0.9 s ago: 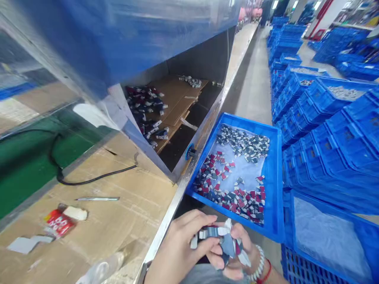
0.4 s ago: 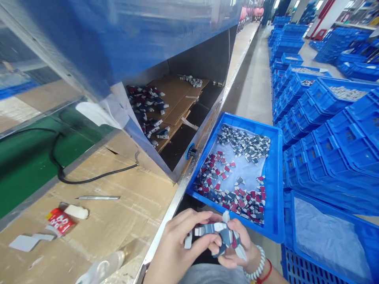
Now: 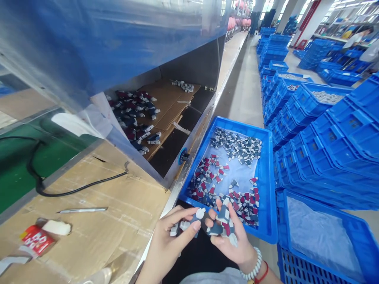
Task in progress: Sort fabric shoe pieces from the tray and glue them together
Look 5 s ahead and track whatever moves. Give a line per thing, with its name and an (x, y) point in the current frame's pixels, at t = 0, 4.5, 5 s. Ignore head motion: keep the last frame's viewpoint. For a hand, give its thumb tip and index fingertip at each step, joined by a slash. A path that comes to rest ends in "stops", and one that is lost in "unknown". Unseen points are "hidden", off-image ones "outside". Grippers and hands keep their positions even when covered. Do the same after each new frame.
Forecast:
bunch of navy, red and white shoe pieces: (213, 224) (245, 240) (243, 228)
left hand: (199, 223)/(200, 213) (230, 249)/(227, 246) unknown
right hand: (228, 205)/(218, 203) (226, 242)/(230, 224) (257, 202)/(243, 201)

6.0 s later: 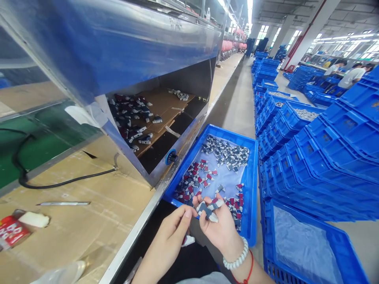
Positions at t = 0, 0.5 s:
bunch of navy, red and white shoe pieces: (208, 210) (202, 222)
left hand: (193, 211)/(195, 222) (197, 219)/(199, 220)
right hand: (212, 191)/(212, 203) (219, 196)/(210, 223)

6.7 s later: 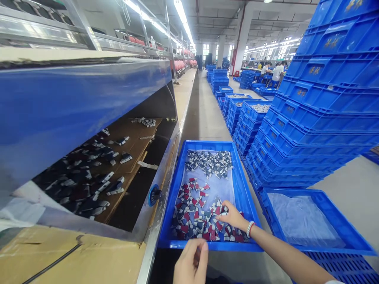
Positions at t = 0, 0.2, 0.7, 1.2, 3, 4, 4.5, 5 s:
bunch of navy, red and white shoe pieces: (221, 211) (214, 214) (208, 217) (206, 222) (205, 256) hidden hidden hidden
left hand: (206, 243)/(207, 243) (215, 218)/(208, 207) (206, 209)/(206, 217) (197, 209)/(198, 227) (190, 228)/(197, 264) unknown
right hand: (217, 216)/(220, 208) (214, 222)/(214, 210) (207, 221)/(205, 209) (209, 223)/(208, 218) (209, 253)/(207, 248) unknown

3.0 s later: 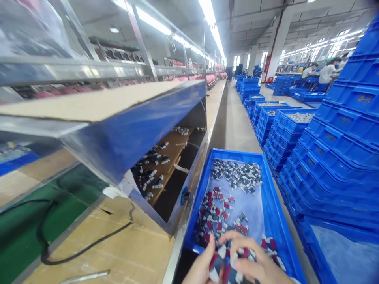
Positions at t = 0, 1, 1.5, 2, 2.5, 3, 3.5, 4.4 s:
bunch of navy, red and white shoe pieces: hidden hidden hidden (213, 243) (199, 267) outside outside (210, 277)

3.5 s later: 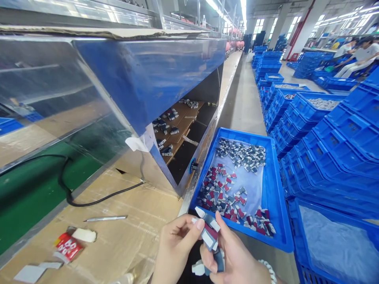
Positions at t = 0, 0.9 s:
bunch of navy, red and white shoe pieces: (208, 235) (218, 229)
left hand: (206, 221)/(203, 234) (206, 235)/(208, 225)
right hand: (211, 209)/(203, 259) (231, 212)/(209, 234)

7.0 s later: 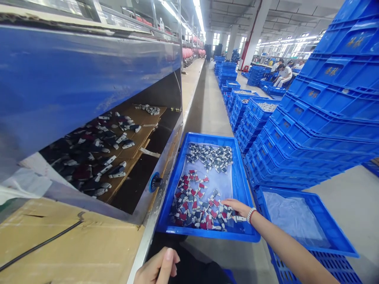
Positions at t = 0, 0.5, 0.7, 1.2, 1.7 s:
bunch of navy, red and white shoe pieces: (228, 211) (220, 204) (213, 209) (201, 214) (198, 224)
right hand: (221, 200)/(221, 204) (219, 193)/(215, 198) (213, 195)/(209, 201) (203, 199)/(199, 203) (200, 204)/(196, 212)

